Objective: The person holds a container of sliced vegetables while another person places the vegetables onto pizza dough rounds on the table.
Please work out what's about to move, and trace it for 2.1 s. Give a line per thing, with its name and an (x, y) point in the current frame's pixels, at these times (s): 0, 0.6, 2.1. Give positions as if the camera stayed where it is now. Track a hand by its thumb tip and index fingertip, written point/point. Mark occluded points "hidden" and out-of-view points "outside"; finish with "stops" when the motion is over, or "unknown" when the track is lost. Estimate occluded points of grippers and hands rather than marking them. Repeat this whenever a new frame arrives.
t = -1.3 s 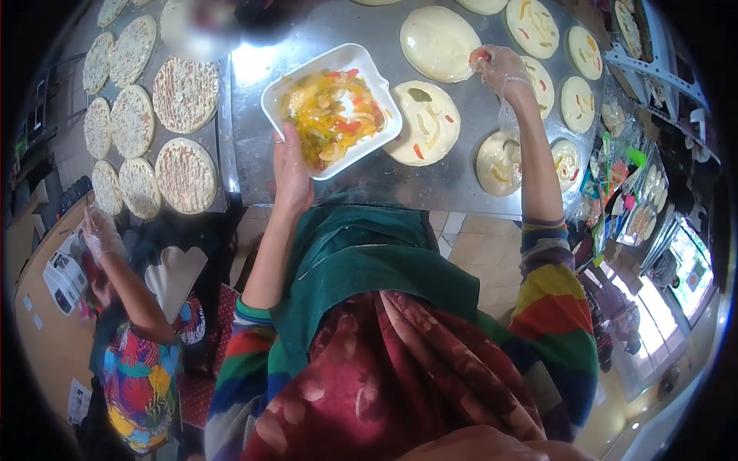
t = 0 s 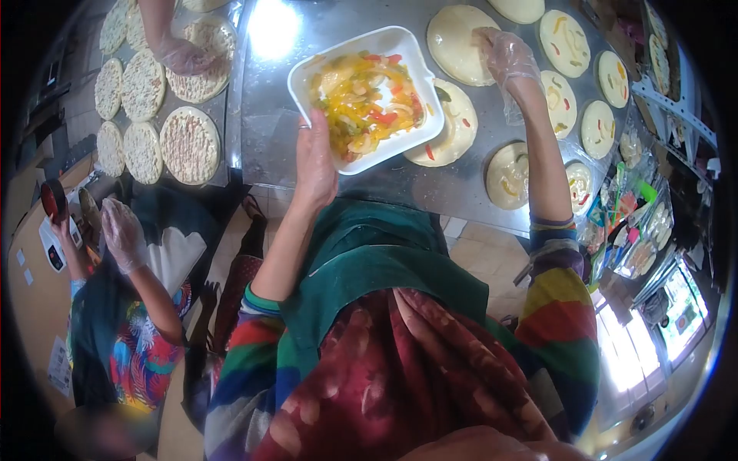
white container of sliced vegetables: (366, 99) (388, 87) (362, 71)
left hand: (312, 109)/(333, 100) (341, 92)/(349, 79) (316, 73)/(332, 71)
right hand: (482, 40)/(480, 30) (423, 76)/(413, 49) (486, 38)/(489, 40)

